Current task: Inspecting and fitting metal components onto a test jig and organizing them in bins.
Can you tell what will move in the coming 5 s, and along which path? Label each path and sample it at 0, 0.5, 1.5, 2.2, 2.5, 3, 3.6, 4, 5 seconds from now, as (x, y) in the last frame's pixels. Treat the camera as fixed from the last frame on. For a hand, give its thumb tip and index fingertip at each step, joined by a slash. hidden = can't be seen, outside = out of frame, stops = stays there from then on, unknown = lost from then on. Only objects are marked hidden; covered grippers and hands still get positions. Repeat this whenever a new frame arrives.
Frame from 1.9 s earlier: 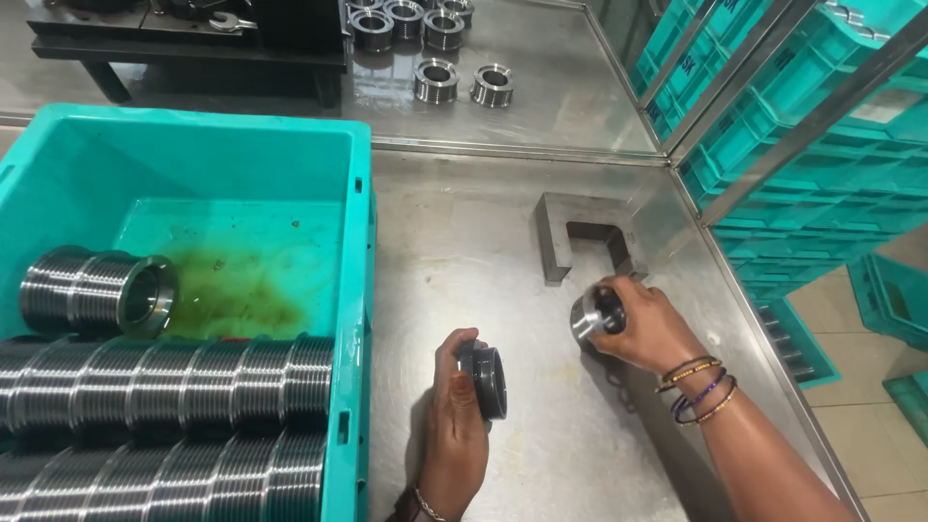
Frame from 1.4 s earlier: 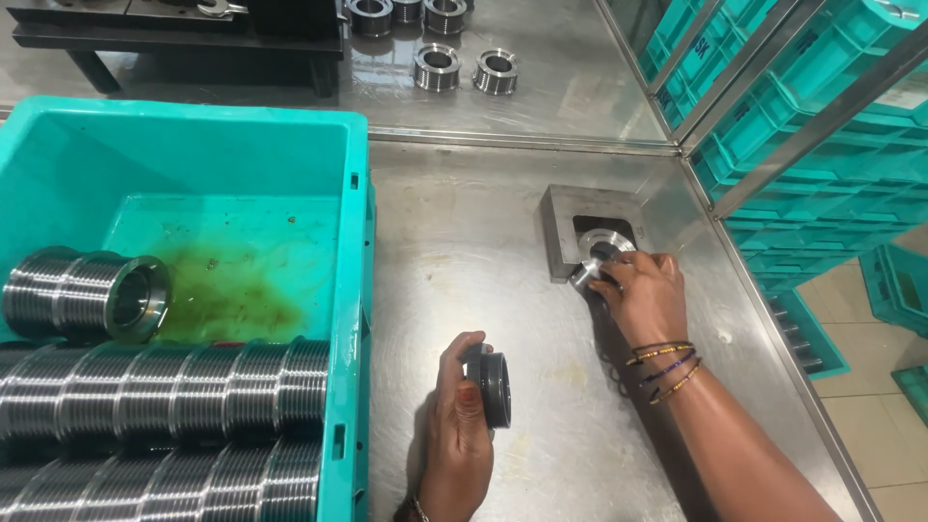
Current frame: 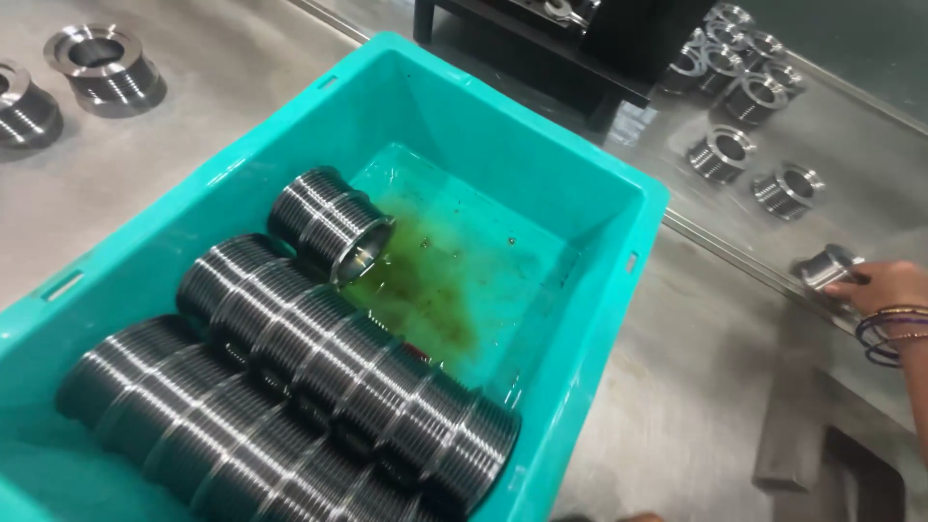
grooved steel pulley: (828, 271) (855, 228) stops
grooved steel pulley: (348, 238) (348, 238) outside outside outside outside outside (854, 515) (733, 245)
right hand: (820, 286)/(849, 276) (683, 190)/(674, 161) outside/(907, 508) outside outside outside outside outside (725, 273)/(741, 249)

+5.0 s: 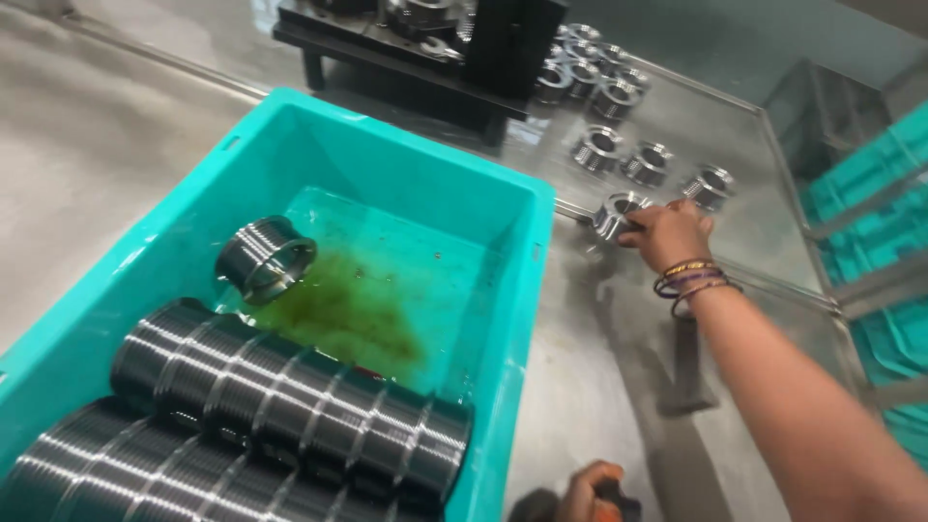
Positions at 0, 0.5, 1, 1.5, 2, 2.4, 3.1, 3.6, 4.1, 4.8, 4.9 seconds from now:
black round plug gauge: (616, 502) (618, 518) outside outside outside outside outside outside outside outside outside
grooved steel pulley: (621, 218) (547, 138) stops
grooved steel pulley: (267, 260) (267, 260) (241, 269) (593, 341) outside outside outside (738, 457) (748, 413) (663, 296) (645, 252)
right hand: (619, 242)/(626, 219) (575, 135)/(572, 122) (278, 283)/(224, 231) (614, 325)/(620, 271) outside outside outside (746, 503)/(771, 477) (738, 465)/(772, 436) (670, 338)/(683, 311) (647, 285)/(656, 260)

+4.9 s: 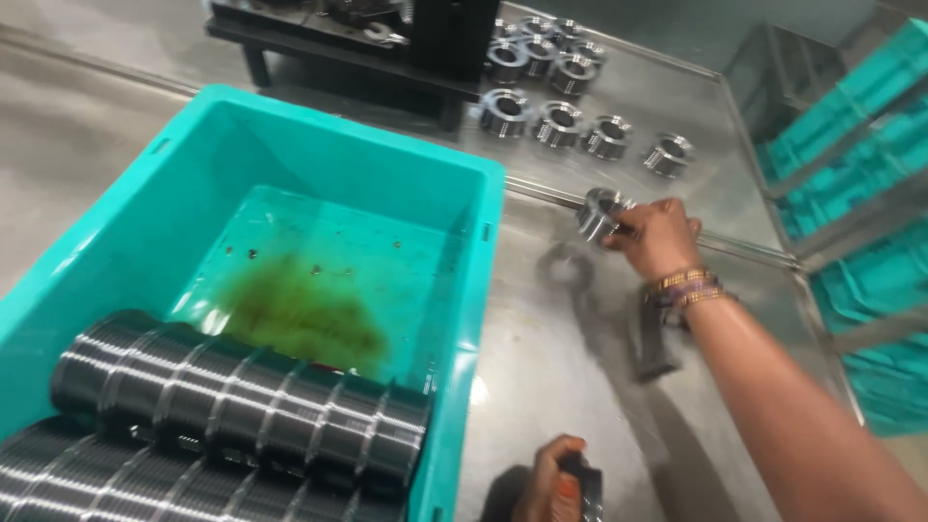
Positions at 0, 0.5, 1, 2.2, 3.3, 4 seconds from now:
black round plug gauge: (584, 490) (586, 497) (590, 508) outside outside outside
grooved steel pulley: (605, 216) (582, 159) stops
grooved steel pulley: (397, 435) (397, 435) (397, 435) (429, 243) outside outside
left hand: (570, 452)/(576, 458) (611, 471)/(614, 473) (581, 482)/(575, 452) (569, 476)/(570, 452) outside/(609, 476) outside/(646, 497)
right hand: (603, 246)/(611, 221) (568, 158)/(571, 142) (397, 394)/(369, 296) (430, 208)/(429, 228) outside outside/(670, 494)

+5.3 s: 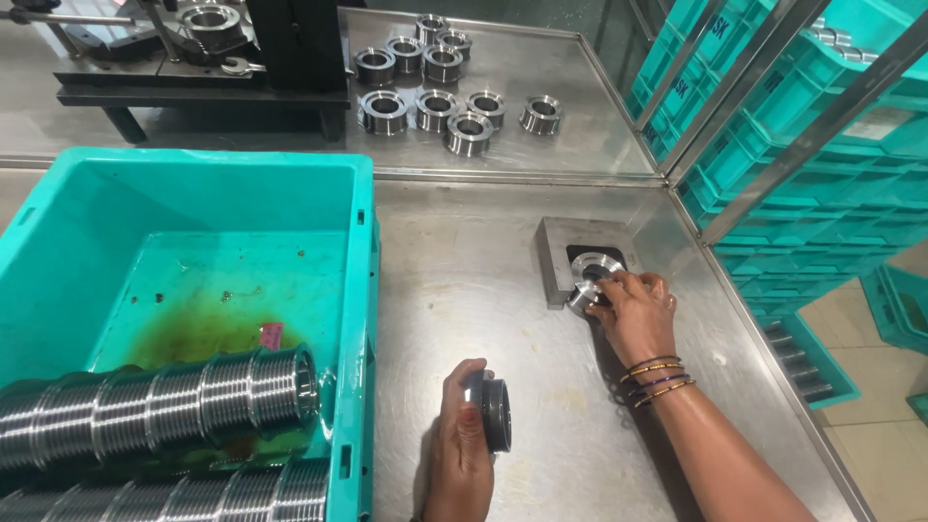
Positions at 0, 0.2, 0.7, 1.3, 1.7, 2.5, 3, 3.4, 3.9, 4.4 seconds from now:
black round plug gauge: (492, 413) (489, 415) (490, 419) (510, 421) (520, 422) (465, 439) (488, 452) stops
grooved steel pulley: (593, 281) (596, 297) (504, 244) (409, 141) stops
grooved steel pulley: (281, 387) (281, 387) (281, 387) (281, 387) (281, 387) (351, 278) (546, 428) (535, 434) (541, 438) (543, 440)
left hand: (461, 398)/(479, 367) (454, 399)/(474, 363) (447, 405)/(476, 373) (559, 399)/(559, 391) (492, 400)/(504, 389) (430, 408)/(459, 388) (453, 441)/(479, 392) (473, 467)/(484, 394) (480, 464)/(488, 393) (471, 466)/(484, 392)
right hand: (589, 312)/(597, 284) (591, 332)/(600, 312) (500, 279)/(504, 250) (402, 152)/(396, 138) (301, 373)/(213, 330) (357, 281)/(287, 240) (556, 408)/(527, 389) (542, 421)/(513, 387) (534, 496)/(526, 400) (532, 499)/(526, 403)

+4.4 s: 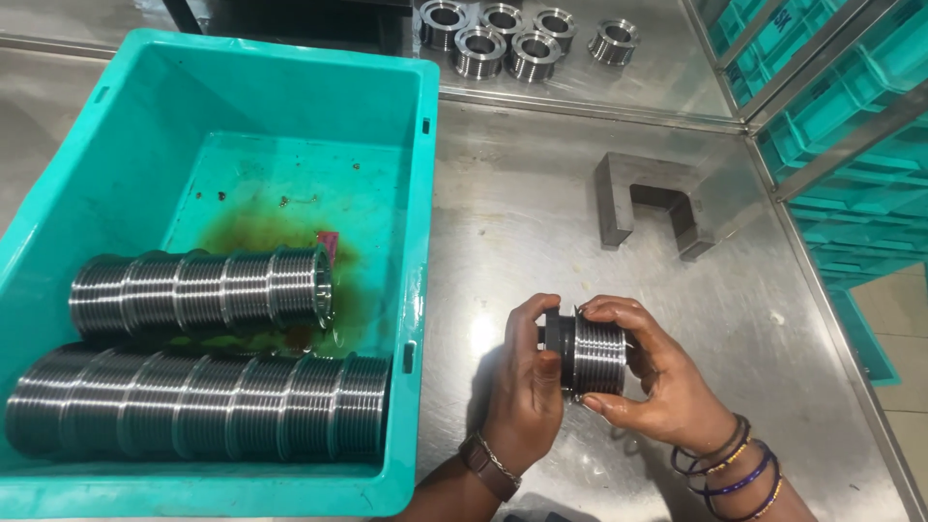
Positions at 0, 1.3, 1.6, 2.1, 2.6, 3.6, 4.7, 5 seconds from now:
black round plug gauge: (557, 345) (549, 336) (546, 335) (542, 341) (565, 341) (532, 353) (543, 358) (549, 362)
grooved steel pulley: (599, 355) (651, 244) (656, 222) (624, 297) (588, 97) (580, 67) stops
grooved steel pulley: (299, 286) (299, 286) (299, 286) (299, 286) (299, 286) (285, 298) (580, 368) (588, 372)
left hand: (546, 354)/(548, 300) (525, 314)/(535, 295) (522, 316)/(531, 295) (511, 317)/(528, 297) (558, 352)/(557, 340) (517, 325)/(518, 309) (534, 373)/(546, 320) (541, 385)/(547, 319)
right hand: (586, 404)/(590, 315) (651, 270)/(662, 251) (644, 253)/(662, 230) (628, 324)/(638, 303) (589, 111)/(599, 88) (289, 274)/(253, 261) (590, 348)/(573, 327) (586, 423)/(582, 309)

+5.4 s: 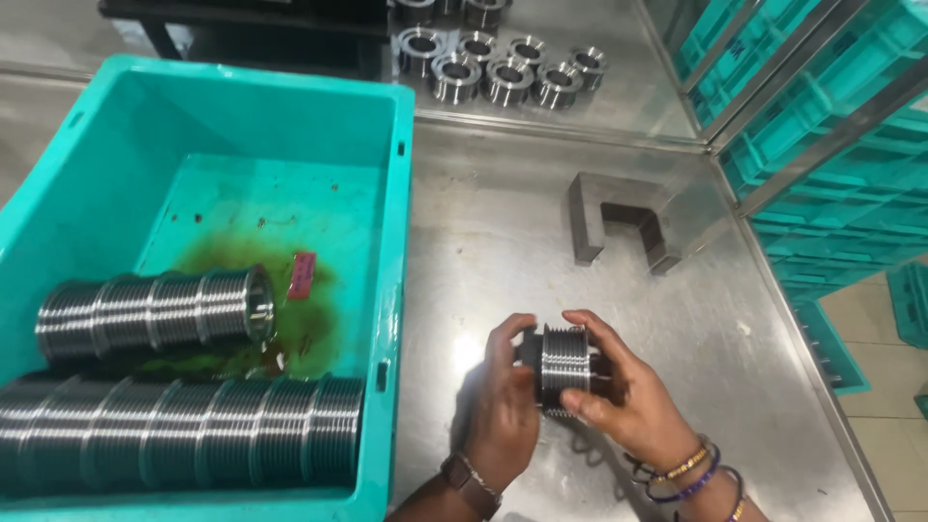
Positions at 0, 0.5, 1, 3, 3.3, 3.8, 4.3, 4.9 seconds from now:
black round plug gauge: (529, 355) (519, 351) (519, 350) hidden (522, 362) (500, 374) (516, 381) (512, 370)
grooved steel pulley: (566, 368) (624, 298) (625, 241) (533, 44) stops
grooved steel pulley: (236, 304) (236, 304) (236, 304) (236, 304) (234, 322) (335, 225) (576, 372) (558, 380)
left hand: (532, 370)/(530, 316) (494, 326)/(512, 313) (493, 326)/(511, 313) unknown
right hand: (572, 386)/(568, 313) (622, 318)/(627, 260) (630, 266)/(636, 249) (352, 149)/(341, 123) (242, 311)/(188, 290) (341, 233)/(293, 187) (588, 358)/(563, 333) (573, 408)/(557, 318)

